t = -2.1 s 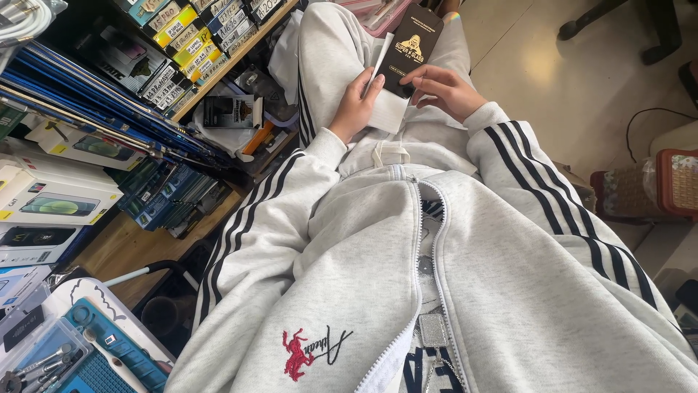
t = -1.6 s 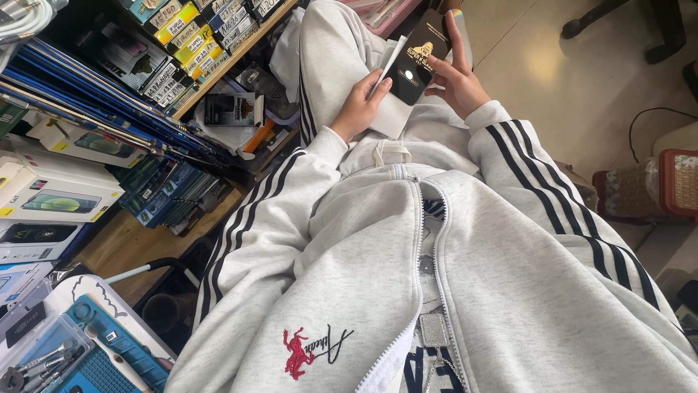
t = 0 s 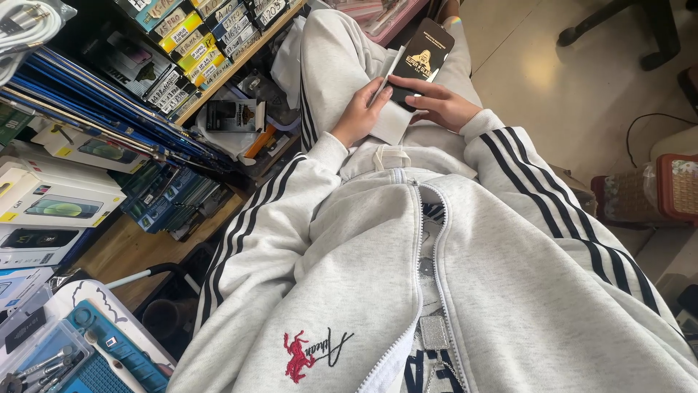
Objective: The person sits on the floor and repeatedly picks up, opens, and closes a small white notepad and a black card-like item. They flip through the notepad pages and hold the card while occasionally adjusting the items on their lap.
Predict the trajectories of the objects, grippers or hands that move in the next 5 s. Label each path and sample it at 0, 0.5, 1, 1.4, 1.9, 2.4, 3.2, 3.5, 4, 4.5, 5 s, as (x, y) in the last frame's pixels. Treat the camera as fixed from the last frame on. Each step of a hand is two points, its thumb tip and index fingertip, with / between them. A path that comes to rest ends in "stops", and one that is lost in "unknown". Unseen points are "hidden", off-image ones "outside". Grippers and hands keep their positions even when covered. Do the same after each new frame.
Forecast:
left hand: (383, 89)/(390, 90) (390, 87)/(386, 75) (380, 82)/(373, 72) (383, 84)/(376, 71) (390, 88)/(384, 76) (389, 88)/(386, 77) (388, 87)/(385, 74) (389, 88)/(384, 75) (389, 88)/(385, 76) (381, 82)/(383, 76) (394, 91)/(389, 76)
right hand: (405, 101)/(389, 77) (423, 68)/(430, 29) (405, 100)/(390, 101) (426, 68)/(414, 71) (422, 70)/(431, 28) (412, 86)/(395, 75) (407, 100)/(391, 73) (413, 87)/(396, 69) (422, 70)/(431, 29) (406, 102)/(389, 100) (435, 58)/(451, 15)

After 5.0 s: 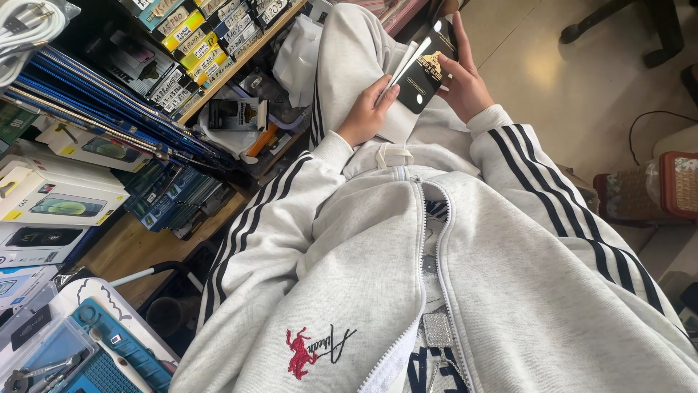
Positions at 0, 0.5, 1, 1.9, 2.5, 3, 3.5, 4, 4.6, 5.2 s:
left hand: (396, 89)/(391, 74) (394, 85)/(391, 70) (394, 85)/(392, 71) (392, 83)/(391, 72) (386, 79)/(381, 67) (387, 80)/(382, 68) (389, 79)/(387, 90) (391, 82)/(392, 72) (394, 85)/(391, 72) (383, 78)/(378, 68)
right hand: (438, 56)/(454, 12) (413, 101)/(392, 79) (443, 52)/(453, 8) (439, 55)/(448, 17) (413, 101)/(393, 91) (432, 65)/(452, 19) (414, 100)/(394, 90) (421, 78)/(431, 30) (442, 56)/(450, 17) (414, 106)/(392, 96)

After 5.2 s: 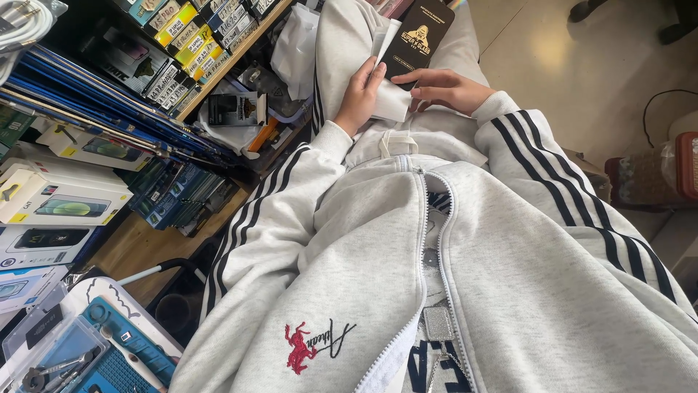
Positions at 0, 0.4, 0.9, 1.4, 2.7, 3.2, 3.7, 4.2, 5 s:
black card with gold logo: (417, 42) (417, 42) (425, 42) (439, 39) (463, 19) (467, 10) (457, 15) (441, 25) (439, 27)
white notepad: (388, 92) (391, 91) (395, 89) (399, 82) (401, 81) (403, 81) (401, 81) (403, 83) (405, 76)
left hand: (382, 66)/(377, 56) (383, 66)/(379, 56) (390, 68)/(383, 54) (398, 72)/(402, 73) (400, 77)/(402, 84) (401, 78)/(405, 80) (400, 77)/(404, 79) (398, 74)/(390, 91) (400, 75)/(407, 75)
right hand: (413, 93)/(391, 83) (426, 62)/(413, 50) (431, 48)/(425, 45) (442, 41)/(440, 30) (465, 22)/(467, 20) (469, 18)/(471, 15) (458, 25)/(460, 21) (442, 39)/(436, 33) (433, 50)/(461, 5)

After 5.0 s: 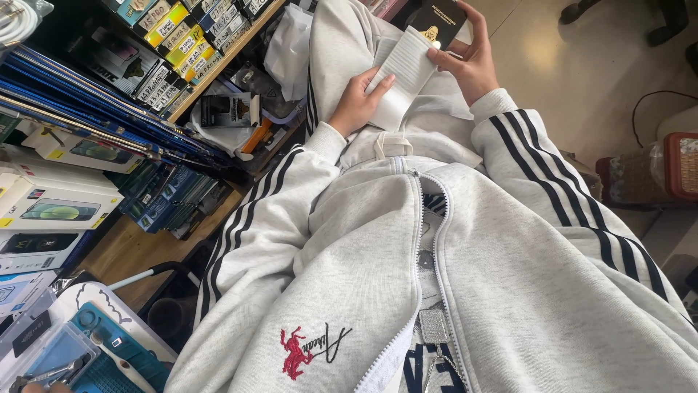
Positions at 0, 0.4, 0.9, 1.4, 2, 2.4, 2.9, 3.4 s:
right hand: (428, 52)/(455, 8) (430, 52)/(441, 33) (425, 55)/(429, 33) (425, 52)/(430, 23) (426, 53)/(431, 26) (426, 53)/(428, 34) stops

